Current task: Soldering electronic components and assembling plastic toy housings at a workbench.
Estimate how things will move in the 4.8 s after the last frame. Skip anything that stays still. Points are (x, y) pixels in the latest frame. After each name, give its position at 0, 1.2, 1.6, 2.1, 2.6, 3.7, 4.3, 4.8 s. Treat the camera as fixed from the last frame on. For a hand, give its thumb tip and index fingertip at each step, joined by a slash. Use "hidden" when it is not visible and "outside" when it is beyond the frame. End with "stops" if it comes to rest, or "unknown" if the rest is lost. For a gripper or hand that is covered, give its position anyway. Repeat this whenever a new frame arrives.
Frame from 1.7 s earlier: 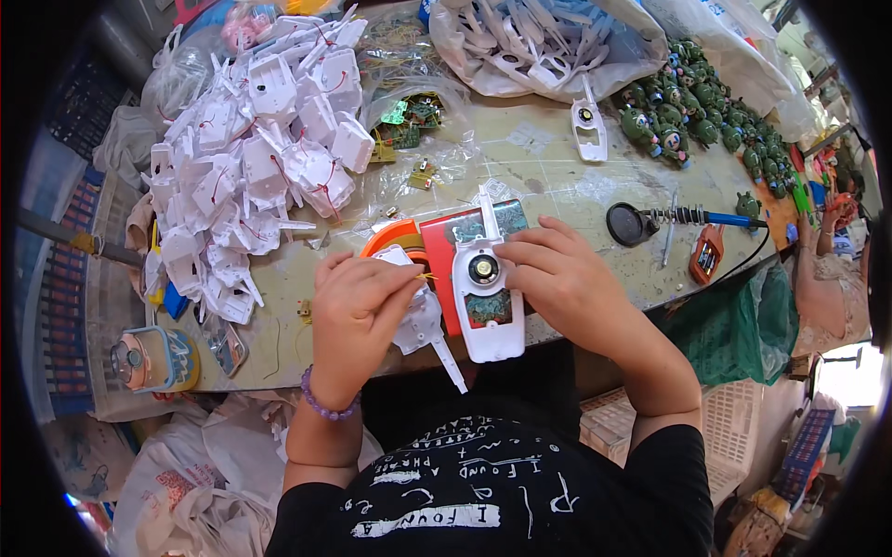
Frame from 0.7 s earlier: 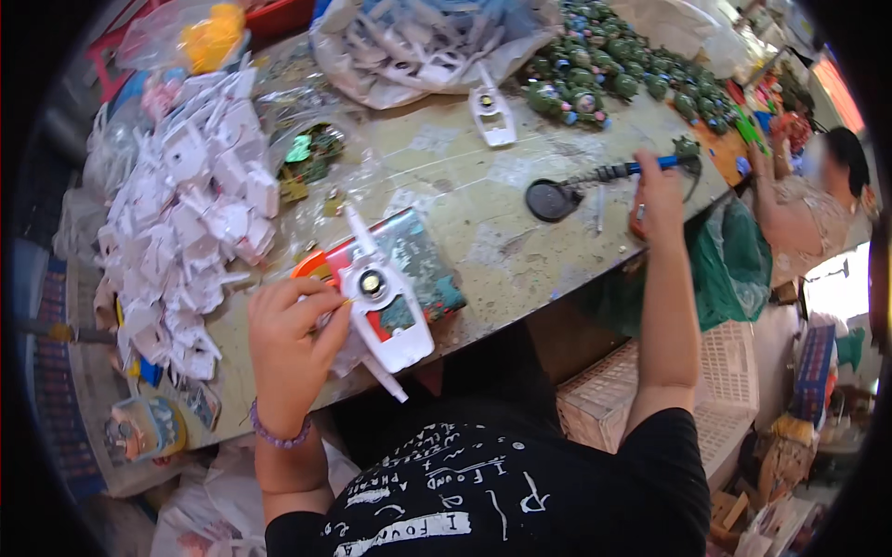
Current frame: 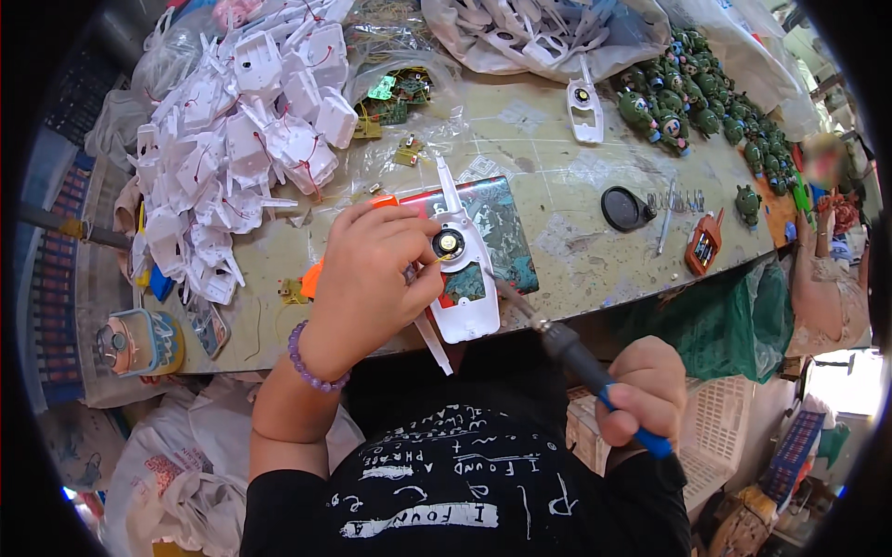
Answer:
blue-handled soldering iron: (583, 363) (535, 345) (576, 343) (597, 327) (575, 332) (549, 338) (716, 282) (759, 260)
left hand: (427, 264)/(421, 263) (431, 267)/(421, 270) (430, 263)/(419, 269) (410, 300)/(413, 282) (436, 269)/(432, 269) (436, 270)/(432, 270) (430, 270)/(427, 271) (435, 269)/(431, 265)
right hand: (606, 442)/(615, 398) (531, 381)/(544, 363) (584, 409)/(600, 373) (628, 375)/(629, 348) (583, 373)/(605, 354) (538, 390)/(560, 363) (748, 308)/(736, 298) (801, 272)/(784, 272)

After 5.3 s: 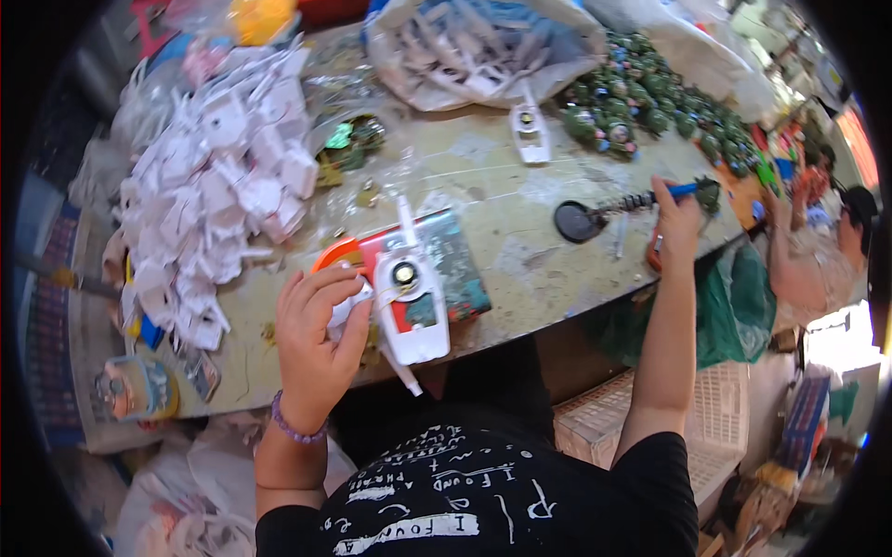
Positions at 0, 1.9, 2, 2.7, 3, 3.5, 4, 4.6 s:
white toy front housing with speaker: (410, 291) (292, 393) (261, 419) hidden hidden hidden hidden hidden
white toy back housing with antenna: (364, 317) (261, 367) (232, 401) hidden hidden hidden hidden hidden
white toy back housing with red wire: hidden hidden hidden hidden (191, 304) (320, 311) (340, 313) (340, 313)
left hand: (359, 308)/(353, 288) (347, 409)/(366, 408) (313, 420)/(333, 418) (238, 390)/(243, 380) (198, 267)/(196, 249) (356, 381)/(370, 362) (338, 231)/(344, 212) (356, 163)/(367, 165)
right hand: (660, 175)/(657, 186) (461, 444)/(451, 400) (462, 439)/(452, 398) (444, 412)/(432, 398) (440, 408)/(429, 400) (445, 399)/(437, 387) (472, 384)/(467, 373) (491, 351)/(489, 338)

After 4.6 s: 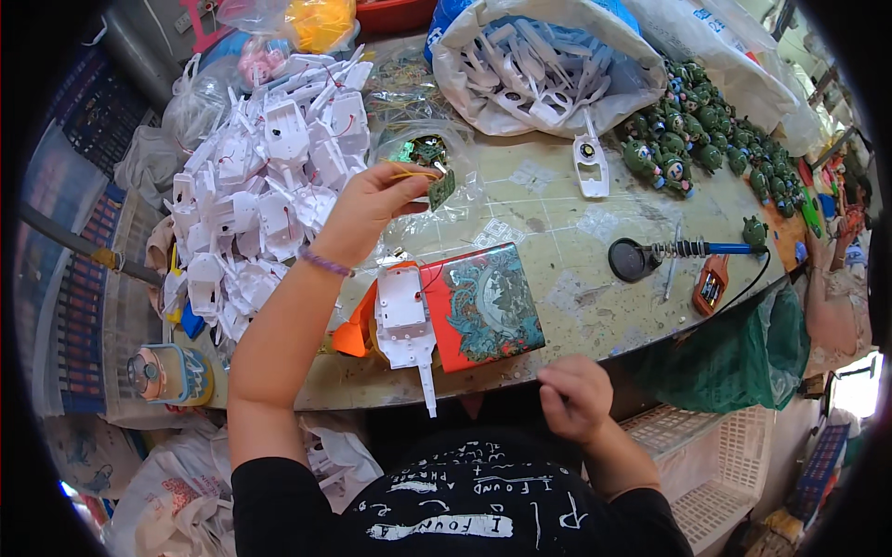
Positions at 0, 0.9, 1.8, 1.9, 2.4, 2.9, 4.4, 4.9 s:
blue-handled soldering iron: (693, 248) (693, 248) (693, 248) (693, 248) (693, 248) (689, 244) (515, 413) (512, 413)
small green circuit board with yellow wires: (440, 189) (502, 232) (466, 305) (466, 306) (477, 306) stops
left hand: (419, 187)/(430, 188) (425, 294)/(410, 283) (434, 312)/(432, 302) (436, 312)/(433, 302) (445, 328)/(449, 315) (436, 331)/(438, 319) (444, 334)/(444, 325) (448, 332)/(445, 324)
right hand: (537, 384)/(538, 373) (515, 227)/(518, 215) (461, 318)/(464, 308) (465, 330)/(466, 322) (502, 349)/(502, 338) (715, 233)/(710, 237) (507, 470)/(526, 443) (505, 468)/(522, 442)

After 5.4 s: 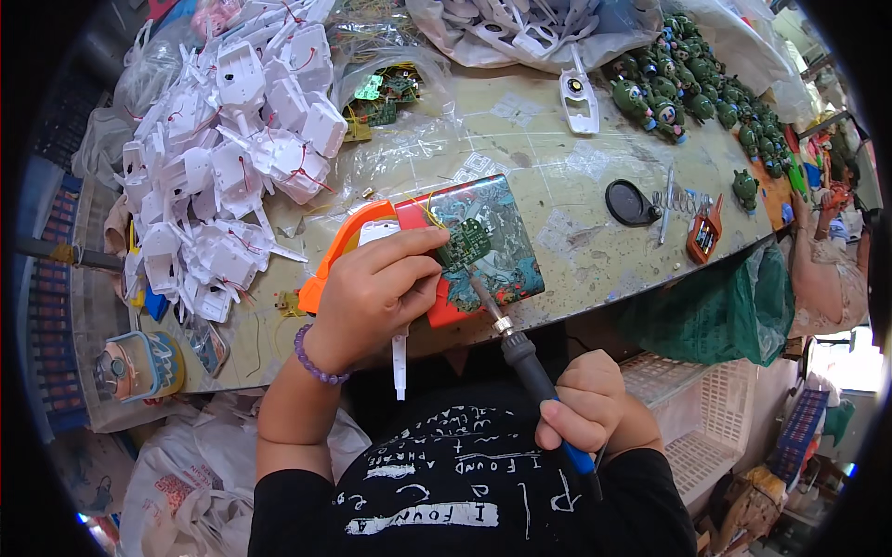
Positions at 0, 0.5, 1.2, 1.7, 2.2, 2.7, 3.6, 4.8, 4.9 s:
blue-handled soldering iron: (535, 377) (555, 367) (533, 194) (488, 201) (459, 203) (506, 201) (551, 371) (530, 371) (530, 373)
small green circuit board with yellow wires: (466, 244) (464, 248) (462, 250) (455, 253) (445, 258) stops
left hand: (431, 279)/(428, 269) (429, 290)/(431, 273) (418, 289)/(424, 276) (418, 279)/(420, 265) (425, 284)/(422, 270) (422, 299)/(423, 283) (410, 305)/(411, 292) stops
right hand: (518, 437)/(541, 413) (535, 435)/(562, 404) (581, 229)/(562, 198) (525, 254)/(516, 211) (486, 255)/(482, 210) (536, 257)/(526, 214) (552, 423)/(558, 394) (529, 421)/(540, 396) (528, 424)/(539, 397)

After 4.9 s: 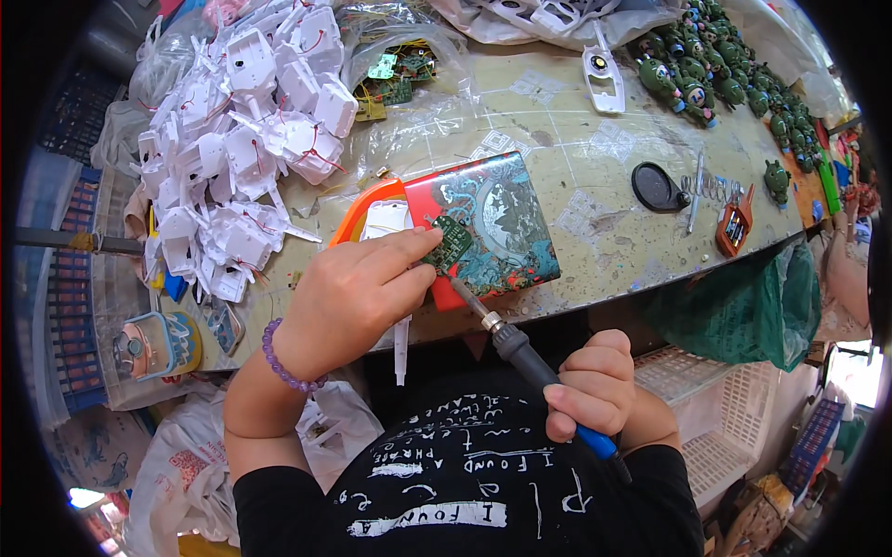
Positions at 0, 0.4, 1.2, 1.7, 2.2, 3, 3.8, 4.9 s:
blue-handled soldering iron: (535, 368) (535, 367) (557, 375) (809, 259) (730, 191) stops
small green circuit board with yellow wires: (449, 242) (447, 243) (449, 244) (442, 243) (448, 247) (447, 248) (422, 264) hidden
white toy front housing with speaker: (604, 77) (604, 77) (604, 77) (604, 77) (604, 77) (595, 82) (521, 228) (489, 281)
left hand: (417, 288)/(421, 274) (419, 291)/(423, 274) (420, 287)/(422, 273) (417, 280)/(418, 270) (420, 283)/(422, 273) (381, 253)/(383, 238) (371, 252)/(370, 242) (375, 246)/(367, 171)
right hand: (534, 420)/(547, 393) (536, 427)/(549, 396) (555, 432)/(571, 400) (831, 273)/(813, 258) (754, 178)/(742, 183) (580, 101)/(592, 97) (566, 206)/(552, 200) (399, 254)/(383, 233)

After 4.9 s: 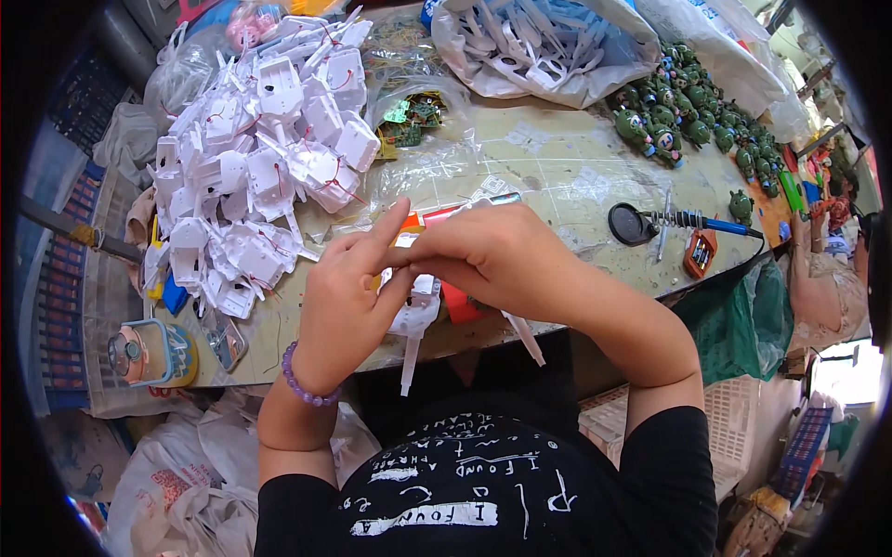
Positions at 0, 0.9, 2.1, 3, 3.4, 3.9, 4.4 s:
blue-handled soldering iron: (690, 220) (690, 220) (685, 220) (611, 323) (567, 312) (562, 311) (563, 305)
white toy front housing with speaker: (499, 292) (475, 269) (488, 273) stops
left hand: (401, 265)/(401, 200) (425, 282)/(429, 263) (459, 273)/(458, 268) stops
right hand: (425, 271)/(413, 252) (524, 311)/(519, 299) (703, 217)/(706, 216) (669, 358)/(668, 348) (600, 360)/(613, 351) (576, 347)/(598, 348) (579, 340)/(598, 342)

